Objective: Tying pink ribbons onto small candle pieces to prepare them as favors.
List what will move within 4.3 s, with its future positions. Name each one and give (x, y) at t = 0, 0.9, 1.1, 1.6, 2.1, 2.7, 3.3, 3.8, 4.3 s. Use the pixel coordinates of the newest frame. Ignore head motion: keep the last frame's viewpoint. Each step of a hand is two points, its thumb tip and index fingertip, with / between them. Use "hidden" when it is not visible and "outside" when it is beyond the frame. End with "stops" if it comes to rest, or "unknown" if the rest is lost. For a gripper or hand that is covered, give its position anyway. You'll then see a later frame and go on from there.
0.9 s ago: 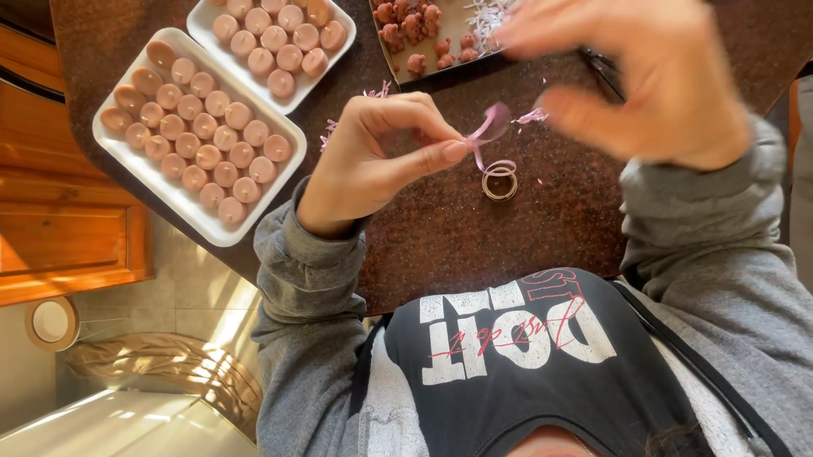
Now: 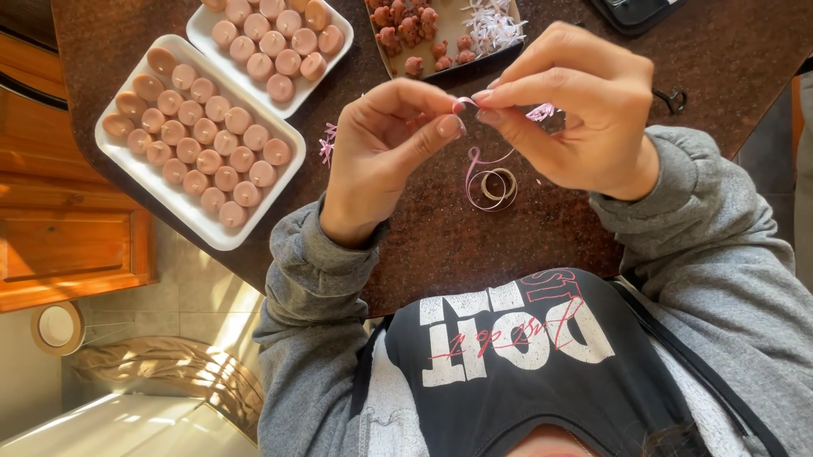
short pink ribbon piece: (467, 100) (463, 102) (463, 103) (464, 108) (433, 122) (429, 125) (458, 121) (446, 92) (430, 97)
left hand: (458, 127)/(456, 107) (464, 125)/(459, 96) (467, 124)/(459, 93) (473, 128)/(467, 101) (441, 139)/(436, 128) (417, 139)/(418, 119) (436, 160)/(449, 152) (428, 135)/(432, 120) (432, 121)/(433, 90)
right hand: (481, 99)/(482, 98) (474, 107)/(469, 104) (475, 107)/(466, 102) (477, 107)/(472, 104) (450, 140)/(438, 124) (427, 137)/(434, 115) (469, 78)/(471, 82) (461, 78)/(480, 72) (444, 106)/(444, 97)

